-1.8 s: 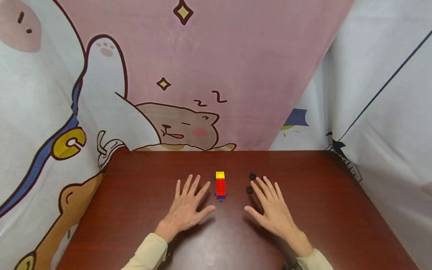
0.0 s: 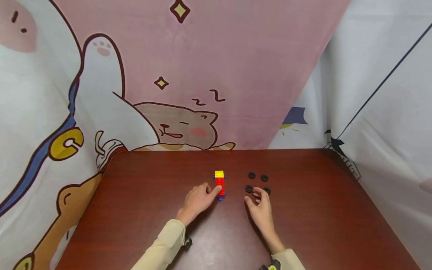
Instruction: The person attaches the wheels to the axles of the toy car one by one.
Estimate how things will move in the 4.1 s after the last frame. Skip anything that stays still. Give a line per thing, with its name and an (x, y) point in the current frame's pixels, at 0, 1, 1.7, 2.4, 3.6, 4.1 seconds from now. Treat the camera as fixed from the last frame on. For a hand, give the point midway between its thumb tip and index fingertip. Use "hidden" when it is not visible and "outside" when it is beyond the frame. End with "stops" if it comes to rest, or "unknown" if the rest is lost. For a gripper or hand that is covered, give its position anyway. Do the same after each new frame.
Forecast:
red, yellow and blue toy brick car: (220, 184) (218, 184) (224, 164) (220, 159) stops
black toy wheel: (249, 189) (247, 188) (235, 171) (231, 166) (225, 169) (225, 170)
left hand: (220, 193) (223, 190) (229, 173) (227, 165) stops
right hand: (255, 193) (248, 188) (239, 171) (235, 165) (227, 169) (233, 164)

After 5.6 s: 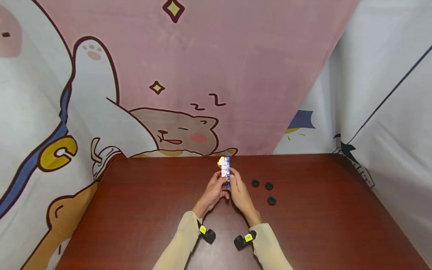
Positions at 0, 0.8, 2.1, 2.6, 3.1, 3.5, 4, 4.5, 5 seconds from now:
red, yellow and blue toy brick car: (225, 170) (229, 174) (225, 179) (224, 179) (225, 179) (225, 179) (225, 180) stops
black toy wheel: (228, 180) (231, 184) (228, 187) (227, 187) (227, 187) (228, 188) (227, 189) (226, 188) (224, 193)
black toy wheel: (272, 201) (272, 201) (272, 201) (272, 201) (271, 200) (270, 200) (249, 190) (233, 170) (228, 171)
right hand: (235, 172) (237, 173) (242, 182) (282, 192) (278, 199) (273, 199) (252, 188) (237, 168) (232, 171)

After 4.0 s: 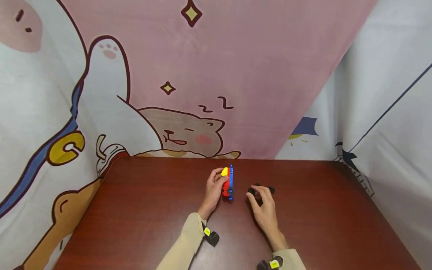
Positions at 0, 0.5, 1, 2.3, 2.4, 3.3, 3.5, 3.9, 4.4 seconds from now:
black toy wheel: (252, 193) (237, 172) (233, 174) hidden hidden (230, 178) (231, 177) (241, 173) (234, 169)
right hand: (255, 191) (241, 171) (236, 173) (232, 174) (232, 174) (233, 174) (236, 173) (248, 170) (244, 174)

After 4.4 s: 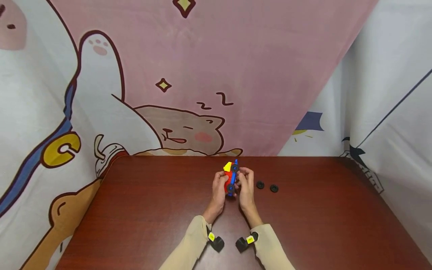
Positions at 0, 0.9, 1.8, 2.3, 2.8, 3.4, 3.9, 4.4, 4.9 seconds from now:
red, yellow and blue toy brick car: (231, 178) (234, 170) (233, 167) (240, 167) (239, 166) (233, 163) (229, 162) (229, 163) (232, 166)
black toy wheel: (231, 188) (240, 180) hidden hidden (232, 175) hidden hidden hidden hidden
black toy wheel: (235, 168) (240, 161) (237, 158) (235, 157) (233, 156) hidden hidden hidden (226, 159)
right hand: (246, 172) (240, 176) (238, 178) (245, 175) (246, 174) (264, 181) (279, 189) (277, 188) (273, 183)

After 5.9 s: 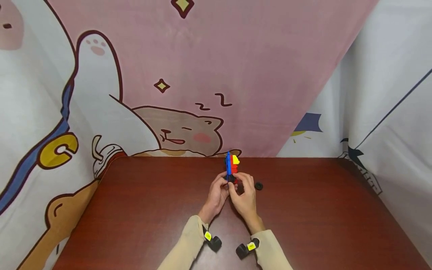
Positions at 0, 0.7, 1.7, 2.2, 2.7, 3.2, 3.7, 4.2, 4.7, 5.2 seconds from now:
red, yellow and blue toy brick car: (232, 170) (233, 170) (240, 172) (239, 173) (240, 177) (234, 181) (236, 187) stops
black toy wheel: (231, 178) (233, 180) (236, 182) (238, 183) (234, 187) (230, 190) (232, 196) stops
left hand: (234, 177) (237, 178) (242, 178) (243, 180) (240, 178) (234, 173) stops
right hand: (236, 180) (238, 179) (245, 174) (246, 175) (246, 179) (242, 180) (247, 176) (255, 179) (264, 185) (260, 186)

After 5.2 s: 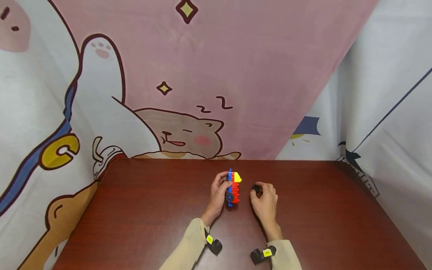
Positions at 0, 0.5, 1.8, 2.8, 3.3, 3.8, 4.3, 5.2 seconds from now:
red, yellow and blue toy brick car: (234, 187) (236, 187) (237, 189) (232, 193) (233, 194) (234, 194) (234, 187) (238, 179)
black toy wheel: (257, 188) (253, 184) (236, 178) (233, 179) (231, 181) (233, 182) (229, 175) (231, 168)
right hand: (260, 188) (257, 184) (241, 180) (241, 182) (241, 179) (242, 180) (245, 179) (246, 179)

